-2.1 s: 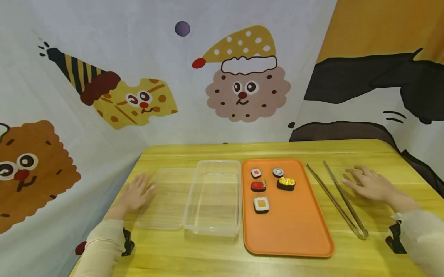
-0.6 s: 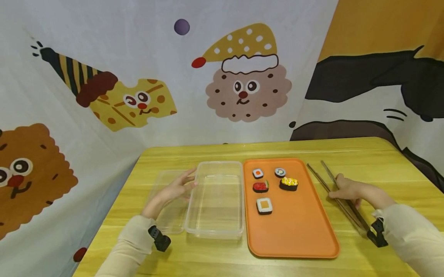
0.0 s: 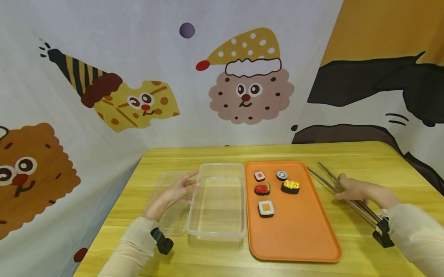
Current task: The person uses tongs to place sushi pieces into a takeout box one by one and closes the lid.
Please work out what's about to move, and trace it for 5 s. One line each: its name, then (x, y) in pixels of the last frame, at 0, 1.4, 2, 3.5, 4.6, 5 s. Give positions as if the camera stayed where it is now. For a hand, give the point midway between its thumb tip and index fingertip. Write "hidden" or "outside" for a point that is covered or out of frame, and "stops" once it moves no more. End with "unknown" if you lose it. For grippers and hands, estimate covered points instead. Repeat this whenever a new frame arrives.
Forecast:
metal tongs: (345, 197) (301, 172) (296, 174) (294, 175) (297, 170) (293, 161)
small square sushi roll with orange-red center: (259, 176) (259, 176) (259, 176) (259, 177) (259, 168) (255, 160)
right hand: (338, 187) (301, 173) (292, 176) (291, 178) (293, 172) (290, 165)

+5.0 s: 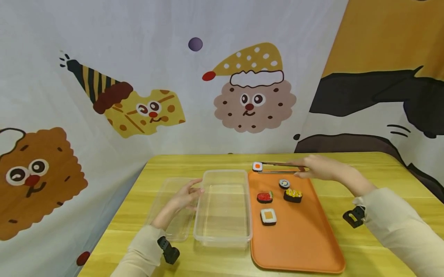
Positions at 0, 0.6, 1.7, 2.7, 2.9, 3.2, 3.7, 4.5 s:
metal tongs: (296, 168) (276, 165) (245, 184) (242, 185) (244, 185) (251, 180) (277, 168) (319, 181)
small square sushi roll with orange-red center: (257, 166) (241, 165) (219, 190) stops
right hand: (292, 172) (275, 169) (245, 187) (243, 189) (244, 189) (248, 183) (273, 172) (312, 183)

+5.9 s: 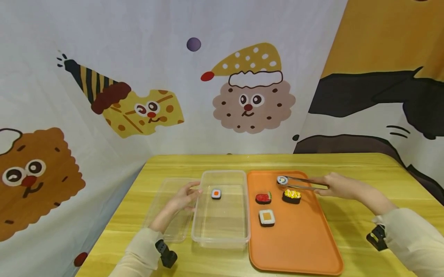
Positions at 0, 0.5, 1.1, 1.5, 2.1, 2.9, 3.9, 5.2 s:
metal tongs: (317, 185) (310, 181) (302, 178) (285, 176) (257, 180) (243, 187) (255, 177) (299, 190)
round sushi roll with green center: (282, 181) (275, 176) (267, 174) (249, 173) (230, 185) (229, 194) stops
right hand: (313, 187) (305, 183) (296, 180) (279, 179) (254, 185) (251, 193) (252, 183) (298, 193)

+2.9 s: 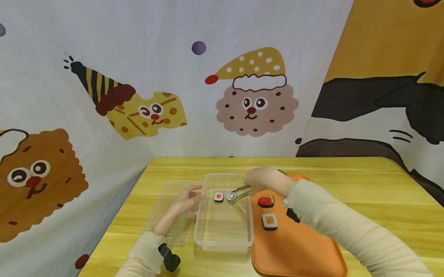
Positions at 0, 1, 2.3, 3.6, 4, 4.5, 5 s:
metal tongs: (246, 189) (258, 180) (302, 193) (299, 189) (299, 178) (297, 181) (295, 185)
red roe sushi: (266, 202) (266, 202) (266, 202) (264, 190) (262, 178) (264, 189) (264, 187)
right hand: (254, 196) (256, 185) (302, 196) (298, 192) (294, 183) (294, 184) (294, 187)

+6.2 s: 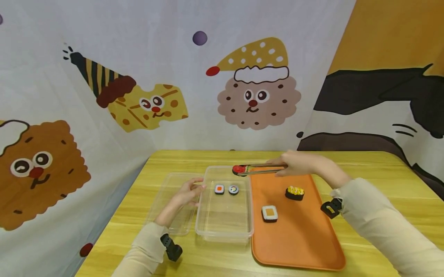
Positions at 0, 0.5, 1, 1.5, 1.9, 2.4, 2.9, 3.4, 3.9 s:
metal tongs: (275, 168) (254, 185) (246, 190) (245, 192) (249, 188) (276, 171) (305, 169) (329, 184) (330, 189)
red roe sushi: (240, 170) (223, 192) (220, 200) stops
right hand: (272, 171) (252, 189) (247, 196) (245, 197) (248, 192) (272, 174) (301, 172) (326, 188) (327, 195)

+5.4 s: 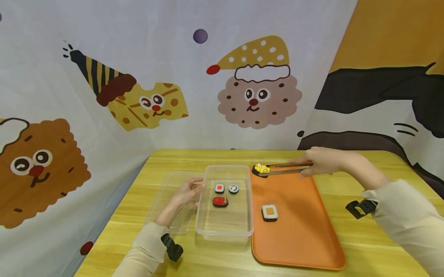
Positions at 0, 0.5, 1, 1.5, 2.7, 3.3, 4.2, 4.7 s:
metal tongs: (297, 167) (270, 171) (259, 181) (253, 185) (265, 181) (294, 175) (312, 203) (311, 204)
yellow corn sushi: (261, 170) (237, 177) (237, 193) (235, 198) stops
right hand: (294, 172) (269, 175) (262, 188) (257, 193) (266, 185) (292, 179) (309, 206) (308, 208)

